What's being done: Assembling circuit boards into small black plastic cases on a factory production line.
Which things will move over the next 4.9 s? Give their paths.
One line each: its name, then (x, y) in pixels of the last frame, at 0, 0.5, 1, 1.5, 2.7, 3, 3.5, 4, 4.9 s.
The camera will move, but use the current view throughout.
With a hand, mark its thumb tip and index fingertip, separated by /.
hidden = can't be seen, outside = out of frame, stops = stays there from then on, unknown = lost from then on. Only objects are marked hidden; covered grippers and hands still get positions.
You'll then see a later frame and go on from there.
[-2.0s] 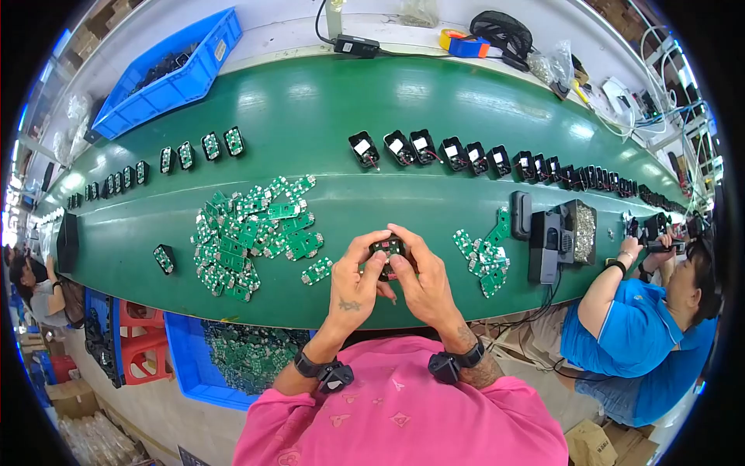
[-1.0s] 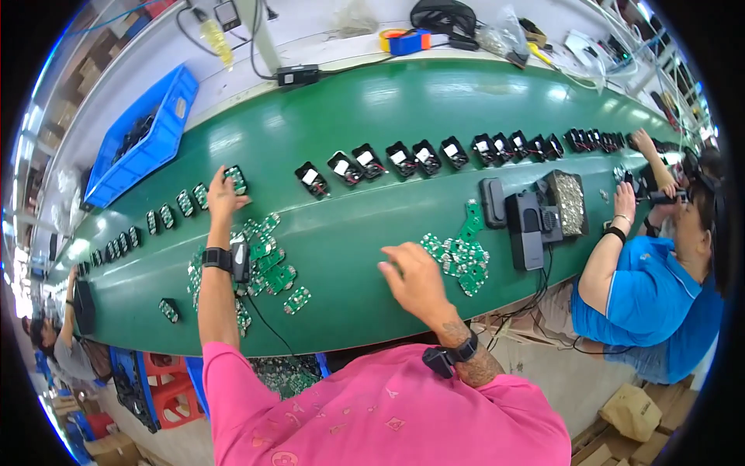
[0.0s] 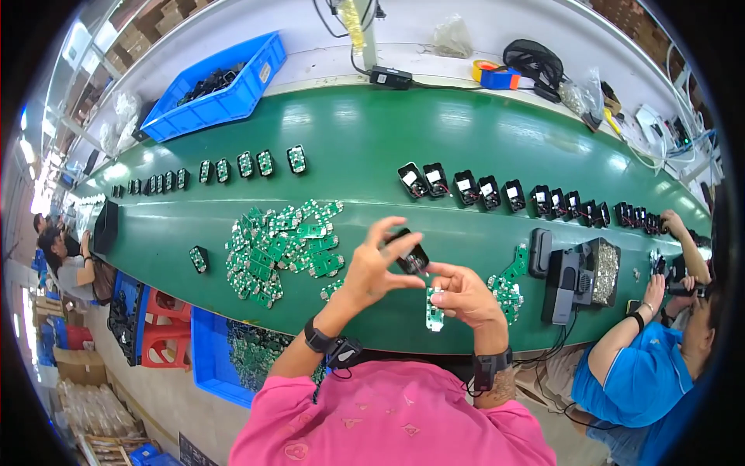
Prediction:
black plastic case: (407, 252) (405, 276) (407, 287) (413, 287) (427, 295) (415, 277) (401, 288) (381, 280) (386, 292)
green circuit board: (434, 309) (432, 316) (436, 296) (431, 296) (425, 297) (422, 286) (407, 298) (393, 285) (392, 296)
left hand: (422, 284)/(420, 236) (418, 307)/(427, 284) (422, 301)/(427, 295) (427, 312)/(434, 288) (430, 304)/(430, 268) (415, 290)/(411, 246) (408, 303)/(413, 256) (406, 285)/(405, 254) (411, 288)/(419, 258)
right hand: (432, 299)/(421, 275) (425, 300)/(419, 300) (447, 295)/(447, 286) (438, 293)/(441, 287) (434, 297)/(432, 289) (433, 296)/(436, 297) (424, 305)/(430, 304) (422, 288)/(429, 291) (427, 288)/(434, 303)

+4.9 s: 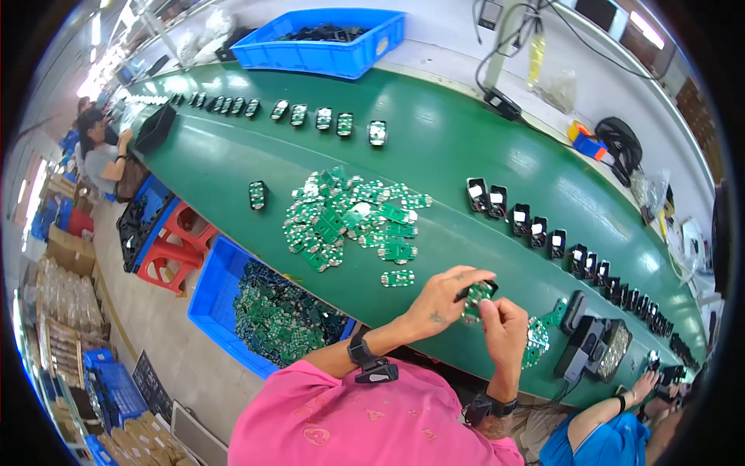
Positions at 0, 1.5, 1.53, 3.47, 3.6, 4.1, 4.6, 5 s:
black plastic case: (480, 294) (444, 278) (444, 277) (374, 143) stops
green circuit board: (476, 299) (445, 275) (445, 275) (375, 142) stops
black plastic case: (477, 195) (477, 195) (477, 195) (479, 286) (485, 292) (476, 293) (487, 301) (489, 311)
left hand: (471, 298)/(490, 273) (449, 267)/(456, 253) (448, 268)/(456, 253) (478, 311)/(498, 277) (476, 316)/(506, 291) (487, 314)/(485, 311) (489, 322)/(493, 319) (488, 332)/(509, 279)
right hand: (485, 303)/(485, 318) (458, 279)/(467, 253) (458, 279)/(467, 253) (504, 325)/(509, 318) (484, 318)/(496, 319) (513, 336)/(515, 316) (514, 327)/(506, 342) (510, 325)/(505, 338)

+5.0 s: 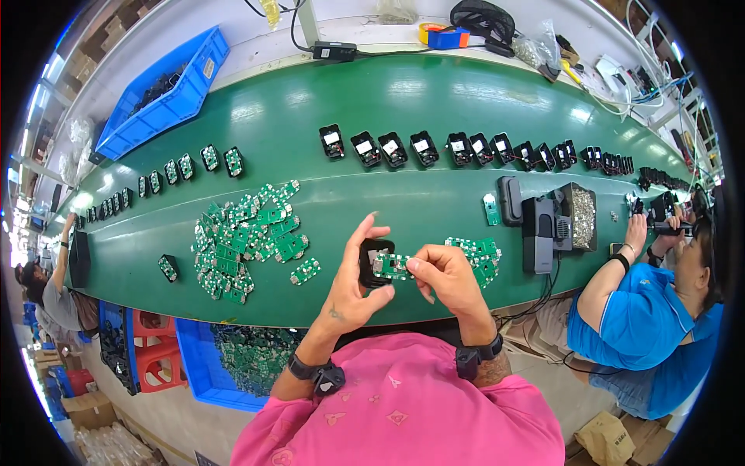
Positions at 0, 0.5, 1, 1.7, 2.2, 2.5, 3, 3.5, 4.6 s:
black plastic case: (375, 262) (384, 256) (370, 247) (360, 250) (356, 252) (356, 249) (359, 254) (352, 243) (358, 247)
green circuit board: (393, 267) (383, 262) (374, 254) (369, 260) (357, 267) (358, 263) (362, 272) (354, 254) (354, 260)
left hand: (388, 283)/(376, 222) (385, 268)/(378, 230) (374, 261)/(362, 224) (366, 273)/(369, 238) (371, 272)/(358, 232) (371, 271)/(356, 228) (365, 269)/(357, 239) (351, 260)/(345, 221) (363, 262)/(354, 223)
right hand: (409, 264)/(414, 278) (398, 270)/(392, 261) (392, 267)/(392, 262) (380, 275)/(382, 273) (387, 249)/(393, 248) (379, 252)/(386, 255) (366, 260)/(374, 272) (367, 259)/(374, 271) (369, 272)/(378, 283)

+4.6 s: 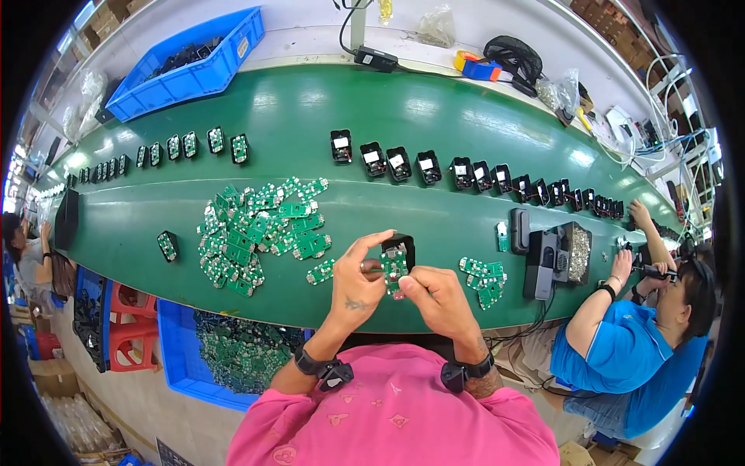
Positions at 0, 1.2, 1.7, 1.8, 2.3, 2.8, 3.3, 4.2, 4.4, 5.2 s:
black plastic case: (398, 256) (389, 255) (379, 247) (378, 248) (367, 208) (278, 143) stops
green circuit board: (395, 268) (389, 253) (379, 245) (378, 245) (367, 205) (278, 142) stops
black plastic case: (341, 146) (341, 146) (341, 146) (341, 146) (341, 146) (341, 146) (331, 135) (417, 260) (414, 261) (441, 264)
green circuit board: hidden (472, 268) (472, 268) (472, 268) (472, 268) (476, 270) (478, 258) (427, 275) (423, 276) (434, 272)
left hand: (392, 271)/(389, 233) (383, 253)/(383, 238) (373, 249)/(372, 234) (371, 249)/(371, 235) (343, 206)/(343, 193) (265, 135)/(255, 117) (327, 157)/(330, 128) (409, 281)/(415, 271) (409, 283)/(413, 274) (428, 292)/(423, 246)
right hand: (403, 281)/(407, 293) (398, 256)/(397, 226) (386, 251)/(383, 228) (384, 250)/(378, 228) (357, 211)/(361, 190) (477, 284)/(487, 265) (471, 269)/(483, 255) (428, 288)/(434, 265) stops

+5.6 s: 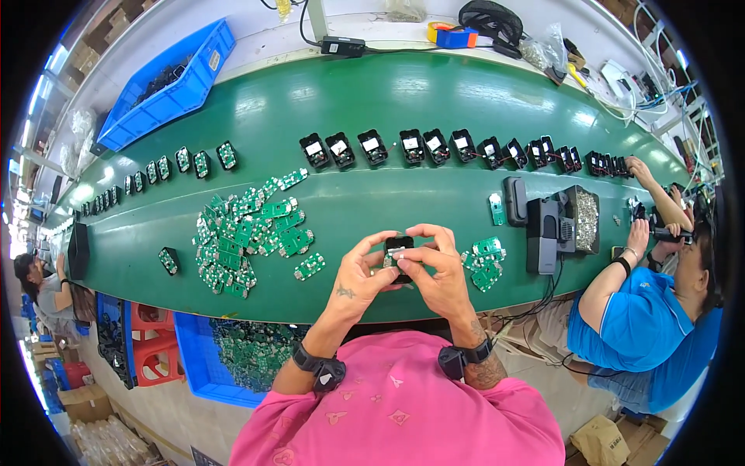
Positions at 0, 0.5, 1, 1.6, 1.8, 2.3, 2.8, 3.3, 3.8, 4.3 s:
black plastic case: (398, 255) (386, 241) (396, 248) (402, 248) (398, 244) (407, 247) (421, 242) (429, 231) (418, 237) (426, 234)
green circuit board: (396, 259) (396, 255) (401, 266) (406, 262) (405, 255) (414, 255) (436, 244) (429, 245) (420, 237) (426, 230)
left hand: (397, 270)/(394, 234) (385, 268)/(375, 225) (388, 280)/(392, 239) (394, 279)/(404, 240) (395, 269)/(395, 230) (410, 273)/(398, 226) (419, 259)/(422, 219) (412, 245)/(416, 210) (409, 236)/(405, 213) (412, 232)/(411, 217)
right hand: (401, 265)/(398, 256) (406, 265)/(411, 267) (414, 279)/(418, 279) (413, 273)/(415, 271) (410, 264)/(415, 265) (437, 246)/(435, 245) (442, 243)/(440, 246) (427, 257)/(430, 272) (423, 247)/(433, 260) (427, 238)/(424, 213)

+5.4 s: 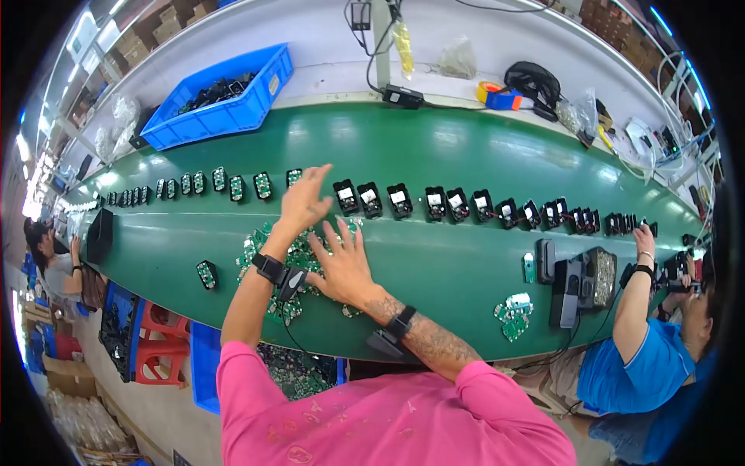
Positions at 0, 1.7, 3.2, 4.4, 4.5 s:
black plastic case: (346, 196) (421, 311) (436, 297) (431, 288) (431, 288)
green circuit board: hidden (486, 263) (438, 305) (432, 299) (432, 301)
bunch of green circuit boards: (329, 250) (516, 299) stops
left hand: (330, 198)/(327, 167) (424, 320)/(429, 319) (434, 312)/(427, 274) (427, 307)/(426, 276) (425, 306)/(427, 276)
right hand: (308, 275)/(316, 234) (477, 274)/(486, 257) (445, 304)/(452, 298) (445, 307)/(449, 303) (440, 312)/(445, 309)

